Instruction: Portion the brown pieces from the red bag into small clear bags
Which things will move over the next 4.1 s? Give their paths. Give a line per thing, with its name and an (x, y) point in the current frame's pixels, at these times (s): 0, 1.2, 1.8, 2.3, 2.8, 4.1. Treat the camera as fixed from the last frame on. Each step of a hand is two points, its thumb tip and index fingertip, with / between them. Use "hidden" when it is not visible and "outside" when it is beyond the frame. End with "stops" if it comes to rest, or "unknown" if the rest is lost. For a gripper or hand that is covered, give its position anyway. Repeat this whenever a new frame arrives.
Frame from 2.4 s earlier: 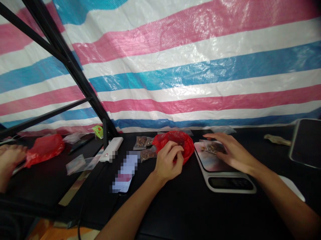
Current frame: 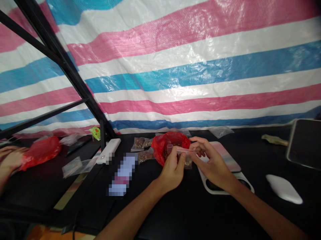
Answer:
small clear bag of brown pieces: (186, 157) (143, 135) (142, 139) (142, 142) stops
small clear zip bag: (221, 132) (221, 132) (221, 132) (223, 132) (226, 135) (184, 154)
left hand: (186, 153)/(189, 152) (137, 138)/(137, 139) (147, 137)/(149, 134) (167, 148)/(171, 148) (168, 150)/(174, 150) (193, 164)/(189, 142)
right hand: (190, 151)/(190, 140) (196, 146)/(195, 137) (224, 130)/(216, 132) (222, 134)/(217, 139) (221, 138)/(220, 137) (189, 157)/(189, 154)

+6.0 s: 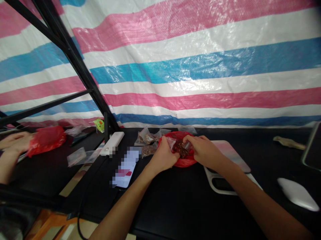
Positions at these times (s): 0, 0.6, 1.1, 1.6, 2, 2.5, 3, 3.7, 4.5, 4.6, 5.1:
small clear zip bag: (170, 143) (167, 142) (163, 140) (172, 142) (175, 146) (174, 146) (168, 144) (167, 143) (174, 146) (174, 146) (168, 143)
small clear plastic scoop cup: (186, 144) (189, 145) (184, 149) (182, 138) (179, 143) (178, 143) (187, 143) (185, 150) (176, 141) (176, 141) (186, 144)
left hand: (179, 154)/(172, 143) (169, 147)/(165, 141) (173, 146)/(167, 138) (171, 145)/(173, 139) (182, 146)/(178, 142) (181, 144)/(176, 141) (174, 144)/(167, 142) (173, 147)/(172, 142) (175, 146)/(175, 142) (177, 146)/(176, 141) (173, 145)/(166, 142)
right hand: (199, 152)/(185, 145) (199, 150)/(188, 144) (189, 153)/(181, 150) (187, 142)/(181, 135) (187, 144)/(175, 141) (186, 144)/(173, 141) (194, 145)/(187, 141) (190, 152)/(183, 148) (185, 142)/(175, 137) (185, 143)/(174, 138) (193, 146)/(183, 142)

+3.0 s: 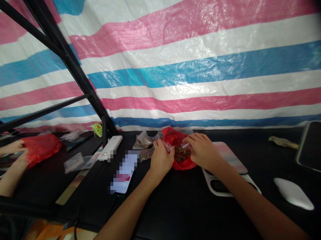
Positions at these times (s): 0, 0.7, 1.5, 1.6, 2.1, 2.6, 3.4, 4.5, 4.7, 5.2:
small clear zip bag: (167, 147) (165, 145) (172, 148) (172, 149) (166, 146) (162, 144) (161, 143) (166, 145) (167, 146) (169, 147)
small clear plastic scoop cup: (185, 145) (184, 152) (174, 143) (174, 143) (185, 146) (183, 153) (181, 148) (184, 142) (188, 148) (186, 152)
left hand: (172, 146)/(166, 144) (172, 149)/(170, 144) (174, 149)/(174, 144) (175, 148)/(174, 143) (172, 147)/(165, 145) (172, 152)/(165, 142) (171, 147)/(168, 141) (170, 144)/(165, 144) (173, 148)/(166, 146) (176, 157)/(172, 146)
right hand: (193, 147)/(185, 143) (188, 154)/(182, 150) (183, 144)/(173, 140) (183, 145)/(172, 141) (191, 148)/(181, 144) (188, 154)/(182, 153) (183, 153)/(179, 147) (191, 144)/(181, 138) (195, 150)/(185, 147) (190, 156)/(186, 152)

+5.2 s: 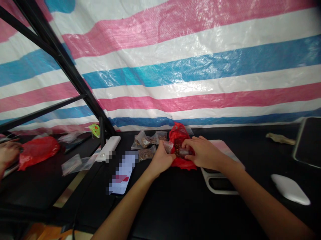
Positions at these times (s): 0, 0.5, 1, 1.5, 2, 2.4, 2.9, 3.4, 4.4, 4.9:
small clear plastic scoop cup: (184, 151) (182, 149) (178, 138) (177, 137) (186, 145) (184, 147) (184, 146) (173, 143) (183, 146) (183, 146)
left hand: (174, 156)/(170, 145) (173, 154)/(170, 143) (172, 148)/(169, 144) (178, 148)/(173, 145) (175, 153)/(169, 147) (173, 152)/(169, 147) (171, 150)/(167, 146) (179, 148)/(173, 146) (171, 149)/(166, 145) (172, 150)/(166, 145)
right hand: (188, 156)/(184, 151) (185, 152)/(179, 148) (182, 143)/(176, 135) (183, 140)/(176, 132) (192, 148)/(186, 143) (187, 149)/(185, 145) (186, 148)/(181, 144) (182, 144)/(171, 140) (188, 147)/(182, 143) (185, 149)/(182, 146)

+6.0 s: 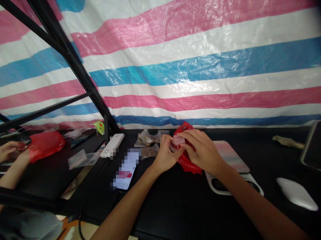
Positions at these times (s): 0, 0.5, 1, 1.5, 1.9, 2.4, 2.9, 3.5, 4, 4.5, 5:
small clear zip bag: (173, 147) (170, 145) (172, 146) (174, 147) (171, 144) (170, 147) (167, 146) (168, 146) (167, 145) (170, 145) (173, 146)
red plastic bag: (187, 149) (187, 149) (186, 151) (186, 151) (186, 151) (183, 149) (180, 147) (182, 144) (181, 144) (184, 146) (184, 146)
small clear plastic scoop cup: (179, 139) (189, 147) (185, 152) (177, 143) (186, 137) (186, 151) (186, 154) (184, 150) (184, 146) (179, 139) (181, 137)
left hand: (182, 147)/(177, 145) (176, 146)/(171, 141) (177, 153)/(173, 145) (180, 146)/(176, 142) (176, 144)/(172, 142) (176, 152)/(171, 146) (173, 150)/(169, 143) (175, 150)/(171, 144) (173, 149)/(169, 143) (175, 148)/(170, 142) (180, 146)/(176, 143)
right hand: (185, 143)/(178, 136) (197, 150)/(188, 146) (188, 152)/(182, 148) (186, 144)/(175, 139) (191, 141)/(183, 134) (190, 155)/(183, 150) (192, 157)/(185, 155) (186, 155)/(184, 151) (185, 150)/(188, 149) (184, 143)/(185, 144) (187, 140)/(181, 137)

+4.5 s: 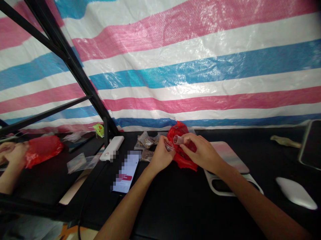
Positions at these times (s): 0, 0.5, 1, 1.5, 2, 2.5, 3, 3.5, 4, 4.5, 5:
red plastic bag: (182, 146) (182, 146) (182, 146) (183, 150) (185, 151) (185, 151) (185, 151) (185, 156) (181, 149) (183, 152) (180, 147)
small clear plastic scoop cup: (179, 140) (180, 138) (188, 144) (185, 149) (177, 143) (186, 137) (187, 142) (184, 147) (186, 139) (183, 146) (183, 140)
left hand: (175, 150)/(169, 144) (180, 147)/(175, 145) (173, 142)/(170, 140) (172, 147)/(170, 143) (180, 150)/(173, 140) (173, 140)/(167, 135) (175, 152)/(170, 139) (173, 152)/(171, 139) (173, 149)/(171, 134) (173, 151)/(171, 138) (171, 148)/(168, 135)
right hand: (183, 145)/(184, 146) (186, 141)/(181, 139) (195, 148)/(188, 145) (192, 151)/(183, 146) (186, 143)/(176, 140) (189, 140)/(186, 134) (191, 145)/(185, 139) (186, 149)/(182, 146) (192, 141)/(185, 136) (187, 149)/(182, 145) (189, 143)/(184, 139)

